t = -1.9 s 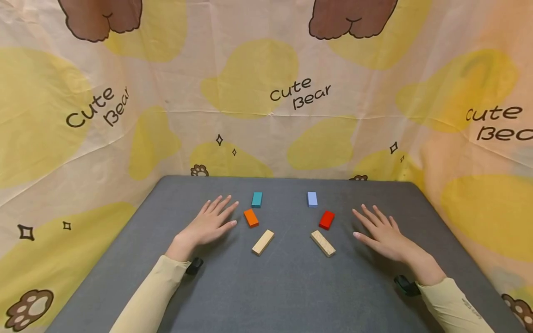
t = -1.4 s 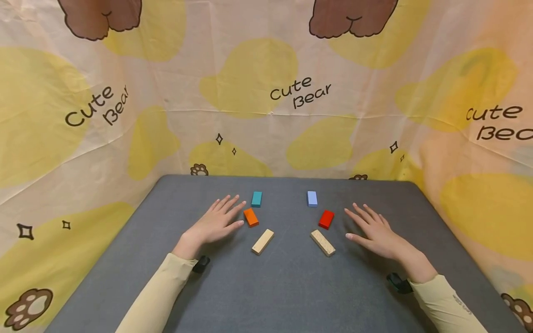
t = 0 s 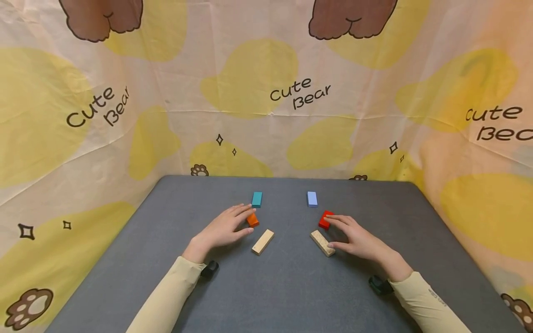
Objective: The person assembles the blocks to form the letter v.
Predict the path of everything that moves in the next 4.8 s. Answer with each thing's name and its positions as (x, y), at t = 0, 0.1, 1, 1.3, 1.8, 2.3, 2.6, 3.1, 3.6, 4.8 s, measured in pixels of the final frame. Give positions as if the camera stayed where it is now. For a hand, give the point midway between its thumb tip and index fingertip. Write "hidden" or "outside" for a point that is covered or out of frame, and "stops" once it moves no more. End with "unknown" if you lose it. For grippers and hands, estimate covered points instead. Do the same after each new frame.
left hand: (251, 221) (252, 222) (258, 229) (259, 233) (259, 237) (260, 238) (260, 239) stops
right hand: (325, 234) (324, 235) (319, 240) stops

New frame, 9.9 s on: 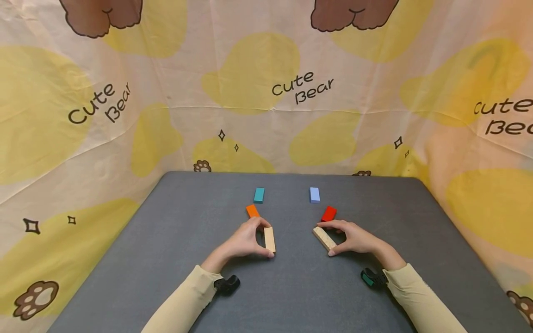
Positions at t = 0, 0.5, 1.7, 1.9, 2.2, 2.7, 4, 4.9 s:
plain wooden block: (270, 240) (272, 241) (275, 244) (276, 244) (276, 244) (276, 245) stops

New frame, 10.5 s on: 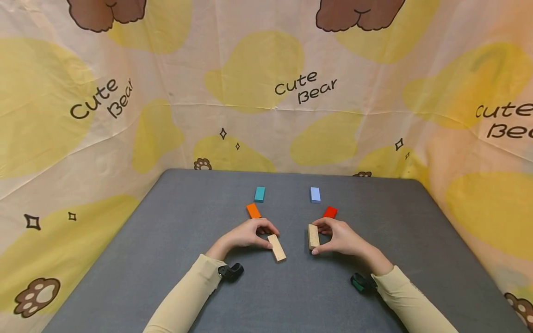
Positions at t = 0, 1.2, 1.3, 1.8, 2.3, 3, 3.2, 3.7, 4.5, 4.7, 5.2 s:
plain wooden block: (314, 237) (308, 237) (307, 237) (305, 237) (303, 238) (300, 239) (299, 240) (298, 241) stops
right hand: (309, 239) (303, 238) (303, 238) (301, 239) (299, 241) (295, 243) (295, 243) (294, 245) stops

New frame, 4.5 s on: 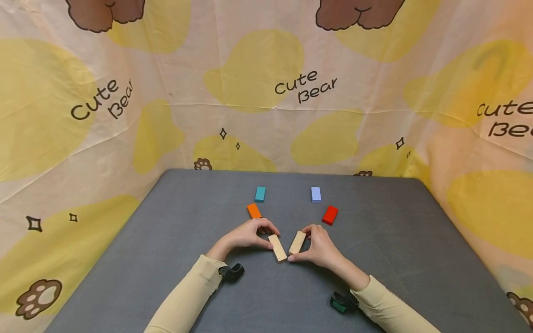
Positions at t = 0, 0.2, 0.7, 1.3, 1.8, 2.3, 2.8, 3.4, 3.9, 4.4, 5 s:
right hand: (293, 247) (292, 248) (293, 248) (293, 250) (294, 250) (295, 251) (296, 248) (300, 243) (306, 237) (316, 227) (327, 217)

